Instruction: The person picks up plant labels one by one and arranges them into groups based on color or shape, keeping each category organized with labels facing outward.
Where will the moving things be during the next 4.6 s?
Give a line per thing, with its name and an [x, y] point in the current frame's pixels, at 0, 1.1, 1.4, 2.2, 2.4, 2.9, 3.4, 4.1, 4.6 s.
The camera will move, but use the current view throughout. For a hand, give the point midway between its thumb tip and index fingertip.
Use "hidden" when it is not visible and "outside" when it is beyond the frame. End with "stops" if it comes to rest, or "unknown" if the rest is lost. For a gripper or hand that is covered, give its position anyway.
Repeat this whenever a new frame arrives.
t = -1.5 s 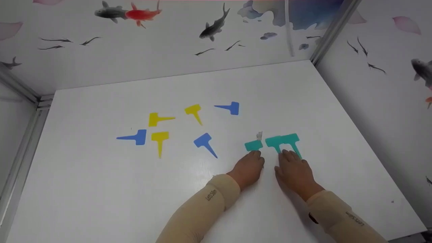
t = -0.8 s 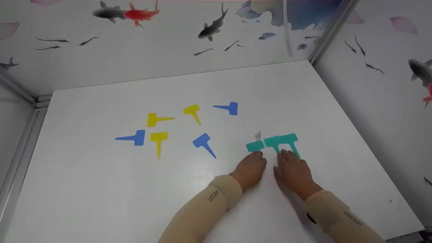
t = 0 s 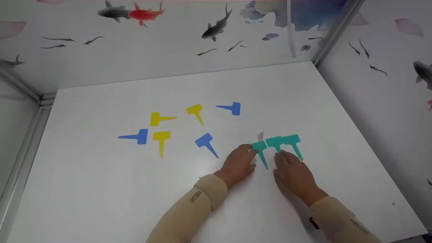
blue plant label: [207, 143] [210, 146] [207, 143] [207, 144] [208, 144] [208, 144] [212, 147] [224, 151] [223, 151]
left hand: [259, 157] [215, 139] [212, 139] [209, 139] [210, 138] [210, 139] [214, 141] [227, 145] [219, 146]
right hand: [278, 163] [269, 167] [269, 168] stops

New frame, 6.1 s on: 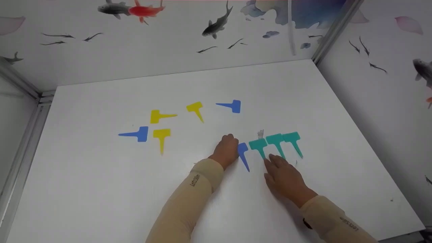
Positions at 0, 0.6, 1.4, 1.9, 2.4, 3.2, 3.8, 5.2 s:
left hand: [239, 148] [241, 146] [240, 147] [240, 148] [236, 140] [222, 120] [223, 114] [226, 110]
right hand: [267, 167] [267, 166] [266, 166] [260, 166] [251, 169] [248, 171] [249, 173] unknown

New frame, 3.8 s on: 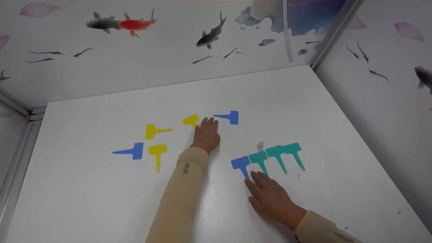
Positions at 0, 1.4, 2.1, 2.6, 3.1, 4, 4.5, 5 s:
blue plant label: [230, 117] [230, 117] [228, 122] [224, 131] [219, 140] [220, 143] [219, 145] [216, 152]
left hand: [220, 127] [224, 122] [222, 132] [221, 143] [218, 157] [224, 140] [222, 142] [219, 149]

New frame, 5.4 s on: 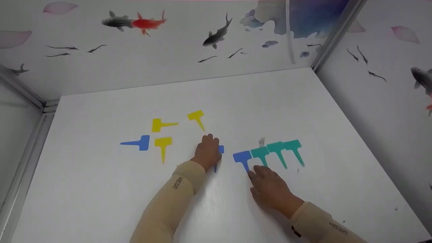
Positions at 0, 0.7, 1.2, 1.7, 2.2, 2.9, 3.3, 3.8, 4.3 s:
blue plant label: [217, 152] [218, 159] [225, 161] stops
left hand: [221, 149] [222, 156] [228, 157] [230, 158] [231, 158] [225, 155] [207, 147] [167, 136] [142, 137]
right hand: [252, 180] [252, 179] [251, 179] [252, 179] [252, 180] [241, 180] [236, 183] stops

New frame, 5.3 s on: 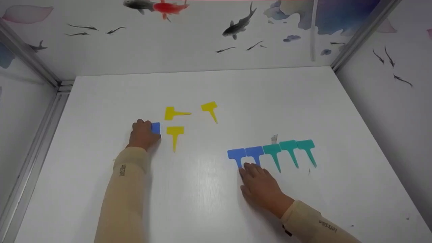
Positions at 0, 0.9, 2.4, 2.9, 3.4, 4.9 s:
blue plant label: [153, 130] [153, 137] [152, 159] [160, 165] [176, 167] [206, 159]
left hand: [158, 131] [157, 132] [156, 158] [166, 164] [181, 165] [210, 156]

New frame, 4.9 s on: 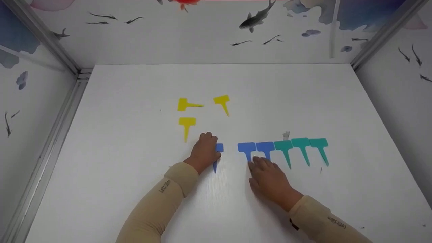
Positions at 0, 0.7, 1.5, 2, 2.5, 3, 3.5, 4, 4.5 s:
blue plant label: [216, 151] [224, 151] stops
left hand: [220, 149] [228, 149] [229, 147] [221, 138] [211, 130] [199, 122] [191, 121] stops
right hand: [252, 170] [252, 170] [251, 169] [241, 171] [234, 168] stops

